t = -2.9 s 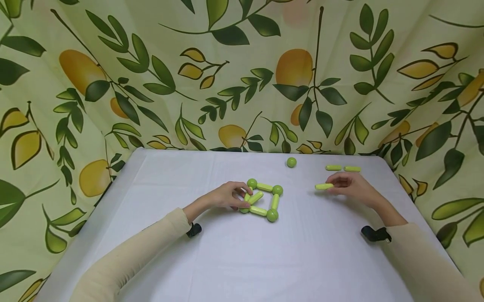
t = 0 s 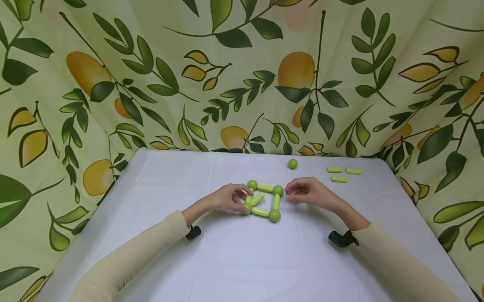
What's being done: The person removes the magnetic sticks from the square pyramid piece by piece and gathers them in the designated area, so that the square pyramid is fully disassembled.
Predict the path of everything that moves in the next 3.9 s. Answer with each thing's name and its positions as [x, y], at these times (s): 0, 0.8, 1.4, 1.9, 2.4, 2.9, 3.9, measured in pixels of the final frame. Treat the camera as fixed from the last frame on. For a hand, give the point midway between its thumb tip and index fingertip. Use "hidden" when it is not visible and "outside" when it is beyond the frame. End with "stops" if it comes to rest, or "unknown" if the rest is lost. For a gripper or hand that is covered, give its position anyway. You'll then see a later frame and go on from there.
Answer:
light green magnetic stick: [257, 200] [257, 199] [257, 199] [257, 197] [278, 184] [309, 190] [367, 186]
right hand: [291, 197] [263, 198] [260, 201] [260, 199] [283, 186] [315, 193] [375, 187]

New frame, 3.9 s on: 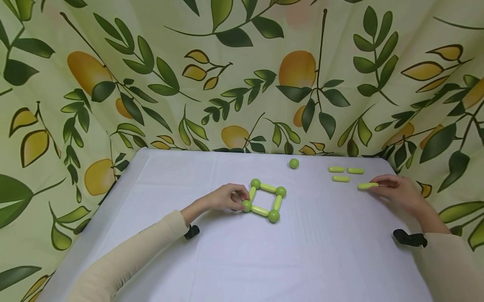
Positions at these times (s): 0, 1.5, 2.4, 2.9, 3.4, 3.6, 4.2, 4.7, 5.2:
right hand: [377, 187] [375, 180] [313, 192] [289, 200] [287, 202] stops

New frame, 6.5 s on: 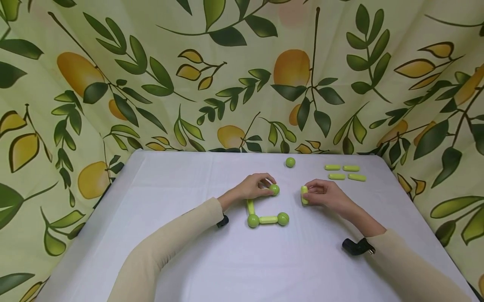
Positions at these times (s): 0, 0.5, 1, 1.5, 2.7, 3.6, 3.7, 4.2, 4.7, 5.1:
light green magnetic stick: [305, 195] [331, 192] [344, 188] [342, 186] hidden [341, 186] stops
left hand: [277, 190] [277, 191] [277, 190] [277, 190] [275, 191] [260, 195] [261, 195] [264, 196] [262, 196] [259, 196]
right hand: [307, 195] [335, 193] [347, 191] [343, 188] [326, 186] [286, 190] [282, 190] [274, 193] [274, 194] [283, 190]

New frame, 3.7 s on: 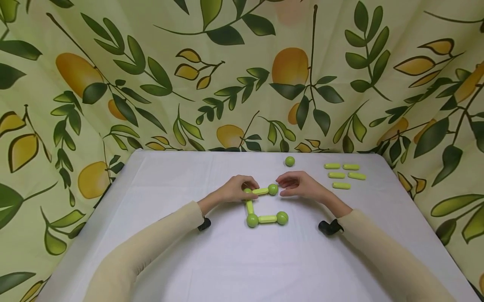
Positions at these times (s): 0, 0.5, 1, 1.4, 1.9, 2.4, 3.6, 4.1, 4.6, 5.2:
green magnetic ball: [273, 190] [274, 191] [274, 191] [282, 186] [304, 170] [305, 163] stops
right hand: [282, 189] [273, 192] [274, 193] [282, 189] [307, 170] [308, 163] [307, 162] [313, 161] [305, 179] [277, 194]

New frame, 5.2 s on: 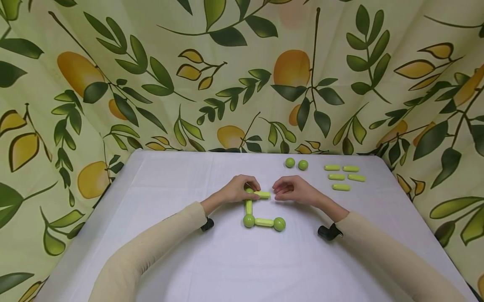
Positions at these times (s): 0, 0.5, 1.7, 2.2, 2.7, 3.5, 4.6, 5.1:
light green magnetic stick: [262, 195] [262, 195] [267, 195] [293, 189] [333, 185] [365, 188] stops
right hand: [277, 195] [271, 198] [275, 198] [302, 191] [342, 189] [376, 190] [367, 179] [316, 181]

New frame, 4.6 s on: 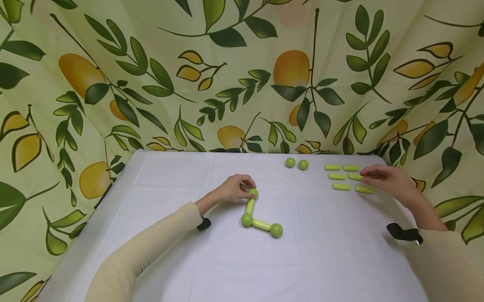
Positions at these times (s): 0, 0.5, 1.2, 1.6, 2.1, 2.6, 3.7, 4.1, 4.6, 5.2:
green magnetic stick-and-ball frame: [254, 216] [254, 219] [255, 221] [246, 216] [241, 211] stops
green magnetic ball: [253, 193] [259, 195] [262, 197] [263, 197] [266, 198] [266, 198] [293, 178] [292, 175] stops
left hand: [258, 195] [263, 196] [259, 207] [255, 205] stops
right hand: [367, 178] [316, 181] [282, 194] [275, 197] [266, 201] [268, 201] [295, 179] [295, 176] [300, 173] [292, 186]

